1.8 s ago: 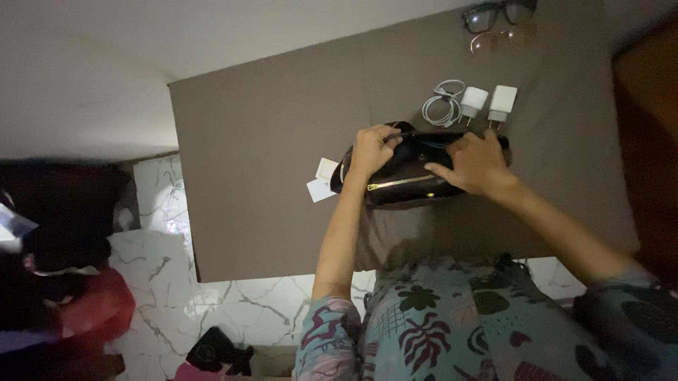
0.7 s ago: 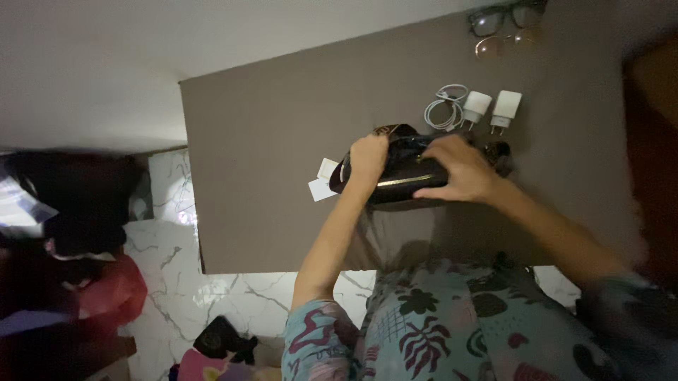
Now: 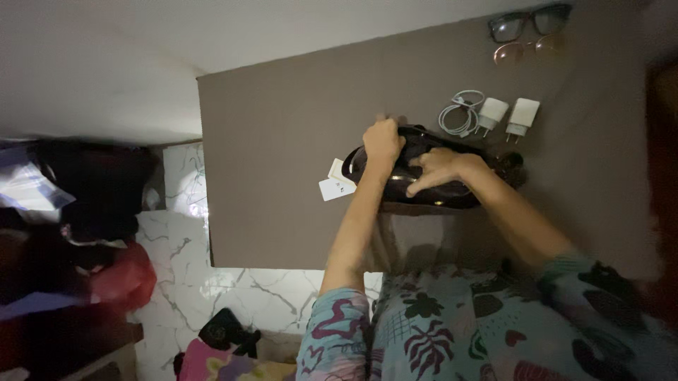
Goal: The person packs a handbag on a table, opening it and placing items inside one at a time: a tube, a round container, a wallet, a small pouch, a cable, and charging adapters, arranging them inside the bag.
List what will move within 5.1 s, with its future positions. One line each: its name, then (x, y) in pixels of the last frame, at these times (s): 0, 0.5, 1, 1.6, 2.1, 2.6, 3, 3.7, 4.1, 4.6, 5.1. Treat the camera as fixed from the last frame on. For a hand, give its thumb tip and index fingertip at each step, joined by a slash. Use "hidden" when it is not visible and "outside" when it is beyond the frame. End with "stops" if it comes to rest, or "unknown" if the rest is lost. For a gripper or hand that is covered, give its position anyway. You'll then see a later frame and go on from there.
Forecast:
coiled white cable: (460, 114) (460, 114) (460, 114) (460, 114) (452, 124) (460, 106) (422, 140) (408, 156) (405, 156) (404, 161) (403, 165)
left hand: (398, 137)/(395, 124) (395, 139)/(396, 130) (393, 145)/(401, 127) (395, 147)/(399, 134) (397, 148)/(401, 135) (399, 144)/(402, 132) (397, 142)/(402, 129) (397, 140)/(405, 127) (401, 140)/(405, 129) (403, 147)/(404, 137) (398, 151)/(399, 142)
right hand: (413, 197)/(415, 162) (406, 196)/(411, 170) (516, 104)/(527, 97) (473, 121)/(499, 81) (470, 139)/(442, 126) (472, 119)/(460, 100) (439, 142)/(431, 127) (421, 156)/(413, 153) (430, 160)/(421, 152) (421, 154)/(421, 155) (419, 166)/(426, 168)

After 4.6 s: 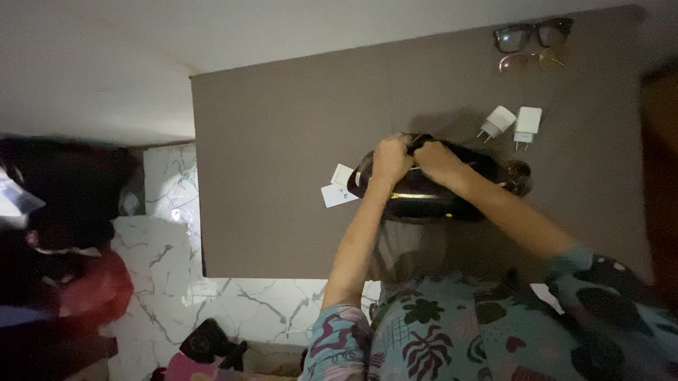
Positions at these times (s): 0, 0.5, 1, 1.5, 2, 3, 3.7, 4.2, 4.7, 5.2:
dark brown handbag with gold zipper: (434, 183) (436, 187) (434, 188) (434, 185) (435, 186) (449, 199) (437, 187) stops
coiled white cable: (415, 166) (413, 171) (429, 165) stops
larger white charging adapter: (527, 125) (527, 125) (525, 125) (548, 128) (431, 166) hidden hidden (454, 166) stops
left hand: (407, 152)/(408, 143) (401, 156)/(403, 147) (399, 157)/(404, 149) (402, 155)/(405, 147) (403, 154)/(408, 146) (418, 168)/(420, 159) (406, 161)/(411, 149) (403, 162)/(421, 141) (399, 159)/(413, 150) (400, 162)/(413, 152)
right hand: (423, 160)/(423, 162) (423, 172)/(429, 174) (510, 130)/(540, 94) (536, 133)/(555, 107) (442, 177)/(428, 156) (469, 180)/(469, 180) (451, 165)/(454, 166) (463, 162)/(473, 123) (481, 172)/(463, 156) (474, 125)/(501, 103)

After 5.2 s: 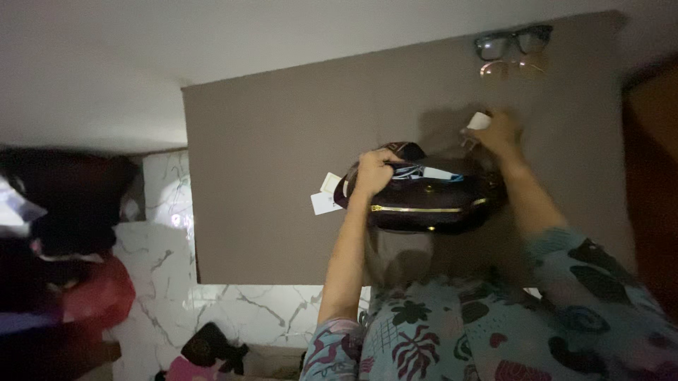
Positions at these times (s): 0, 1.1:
smaller white charging adapter: (477, 125) (495, 133)
right hand: (460, 130)/(486, 108) (500, 113)/(496, 109)

